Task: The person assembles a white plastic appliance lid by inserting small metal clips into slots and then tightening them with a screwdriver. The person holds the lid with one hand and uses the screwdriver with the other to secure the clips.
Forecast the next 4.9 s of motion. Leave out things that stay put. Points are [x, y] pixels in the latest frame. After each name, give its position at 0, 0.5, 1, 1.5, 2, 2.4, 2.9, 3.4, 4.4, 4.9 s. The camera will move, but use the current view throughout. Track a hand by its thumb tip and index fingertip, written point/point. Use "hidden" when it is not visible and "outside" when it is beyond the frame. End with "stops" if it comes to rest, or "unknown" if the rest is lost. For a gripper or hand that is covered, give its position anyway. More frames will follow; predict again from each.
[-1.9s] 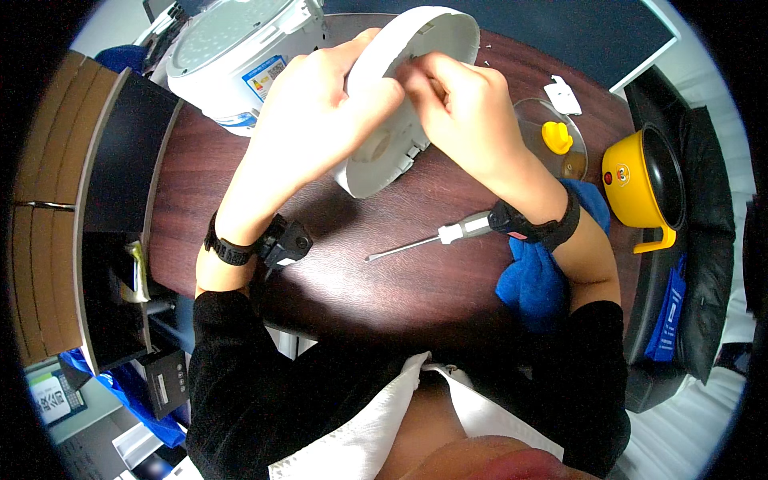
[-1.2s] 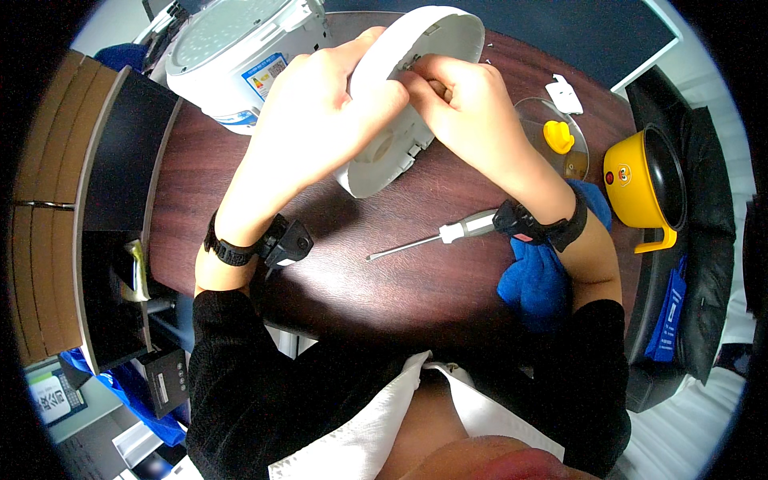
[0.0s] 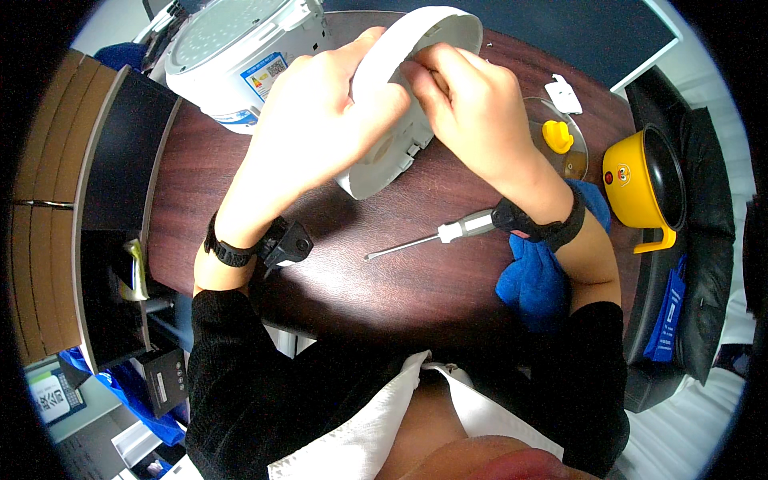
white plastic rice cooker lid: [406, 104] [404, 104] [406, 105] [403, 103] [406, 104] [387, 92] [385, 91] [381, 86] [401, 74] [431, 101]
small metal screw: hidden hidden hidden [408, 66] [396, 51] [386, 40] [385, 40] [382, 41] [365, 87] [396, 146]
left hand: [391, 84]/[386, 71] [389, 81]/[394, 62] [391, 87]/[388, 70] [388, 80]/[391, 62] [392, 84]/[391, 65] [351, 47]/[349, 48] [348, 47]/[344, 49] [348, 47]/[347, 52] [350, 118]/[347, 79] [329, 86]/[373, 89]
right hand: [407, 80]/[418, 67] [413, 85]/[423, 67] [407, 74]/[415, 68] [417, 79]/[421, 64] [411, 76]/[418, 69] [507, 108]/[510, 109] [494, 126]/[498, 133] [489, 128]/[504, 133] [486, 35]/[468, 34] [518, 8]/[508, 12]

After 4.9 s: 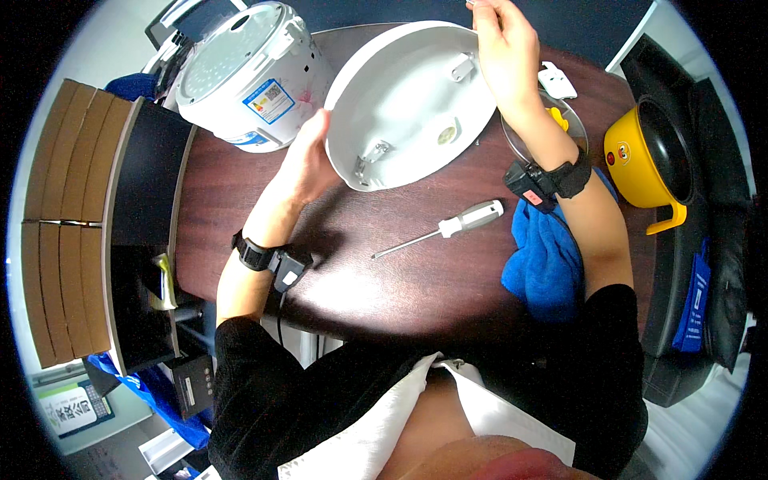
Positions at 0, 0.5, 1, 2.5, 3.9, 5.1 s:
white plastic rice cooker lid: [412, 104] [416, 123] [424, 118] [406, 111] [384, 94] [385, 98]
small metal screw: hidden outside outside outside [395, 58] hidden
left hand: [313, 104]/[362, 101] [376, 123]/[414, 84] [399, 134]/[434, 62] [360, 108]/[394, 54] [378, 90]/[391, 35] [381, 95]/[393, 37]
right hand: [479, 2]/[473, 7] [471, 1]/outside outside [465, 2]/[462, 3] [407, 65]/[414, 63] [408, 68]/[417, 65]

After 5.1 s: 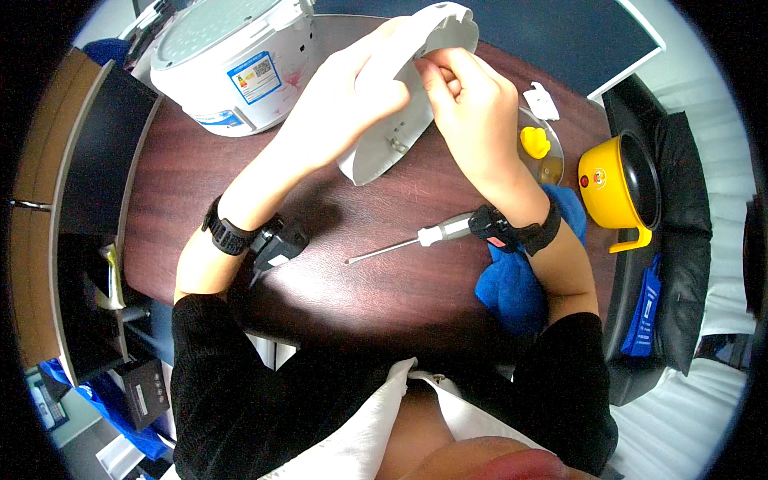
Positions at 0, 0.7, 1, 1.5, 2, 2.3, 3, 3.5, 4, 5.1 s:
left hand: [407, 93]/[424, 34] [392, 93]/[400, 42] [390, 92]/[399, 47] [393, 98]/[398, 52] [388, 95]/[393, 41] [392, 99]/[398, 40] [395, 102]/[403, 49] [393, 105]/[401, 50] [393, 107]/[400, 52] [390, 111]/[401, 54]
right hand: [422, 68]/[432, 68] [423, 69]/[431, 60] [423, 70]/[431, 64] [423, 67]/[435, 72] [418, 68]/[431, 71] [419, 66]/[427, 71] [424, 68]/[418, 79] [429, 66]/[417, 83] [428, 72]/[429, 72] [429, 72]/[416, 86]

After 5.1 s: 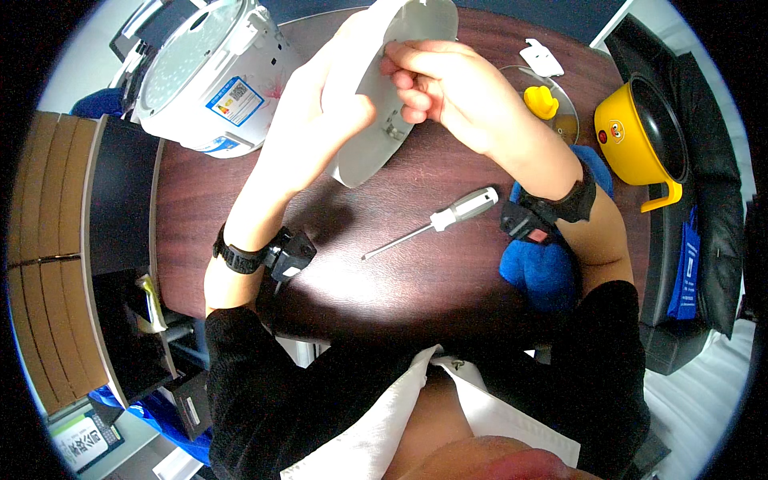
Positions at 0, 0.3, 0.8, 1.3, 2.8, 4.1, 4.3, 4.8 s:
white plastic rice cooker lid: [388, 89] [371, 87] [365, 88] [359, 85] [367, 89] stops
small metal screw: hidden [368, 46] [360, 43] [352, 42] [372, 51] stops
small metal screw: hidden [464, 126] hidden hidden [386, 47] [382, 45] [381, 45] hidden
left hand: [359, 104]/[362, 42] [334, 86]/[342, 36] [316, 77]/[319, 33] [328, 70]/[337, 23] [353, 86]/[358, 23] [357, 83]/[361, 25] [358, 86]/[364, 24] [357, 90]/[362, 24]
right hand: [394, 54]/[385, 71] [404, 46]/[413, 68] [475, 123]/[491, 118] [458, 112]/[472, 110] [393, 53]/[384, 54] [395, 58]/[397, 46] [391, 54]/[392, 45] [393, 51]/[402, 53]

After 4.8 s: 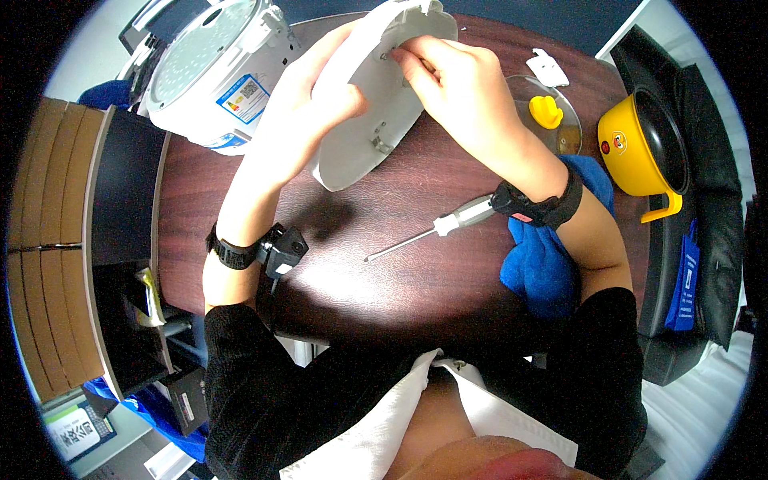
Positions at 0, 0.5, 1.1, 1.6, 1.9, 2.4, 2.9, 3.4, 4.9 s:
left hand: [368, 94]/[375, 30] [370, 98]/[379, 32] [358, 99]/[362, 33] [370, 108]/[369, 33] [372, 99]/[376, 31] [366, 107]/[365, 35] [372, 104]/[376, 33] [373, 106]/[376, 34] [354, 113]/[366, 39]
right hand: [403, 57]/[411, 60] [406, 59]/[416, 61] [402, 63]/[414, 63] [403, 60]/[417, 65] [400, 64]/[410, 66] [405, 64]/[414, 60] [403, 64]/[411, 63] [401, 65]/[408, 63] [395, 63]/[389, 82]

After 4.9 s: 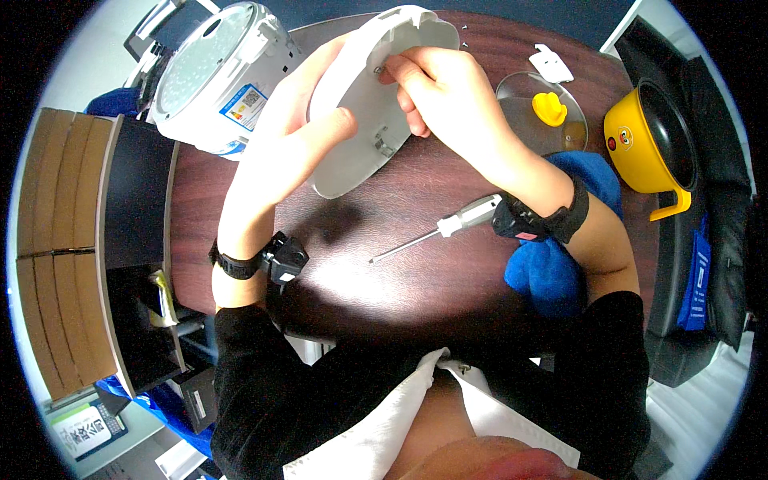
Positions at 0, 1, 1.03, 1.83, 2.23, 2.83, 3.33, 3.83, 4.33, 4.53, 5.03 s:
right hand: [390, 67]/[387, 85] [394, 78]/[402, 71] [393, 79]/[402, 73] [392, 71]/[384, 94] [389, 74]/[382, 85] [392, 78]/[404, 72] [395, 73]/[402, 76] [395, 64]/[379, 89] [393, 78]/[404, 74] [393, 79]/[397, 67] [393, 74]/[401, 75]

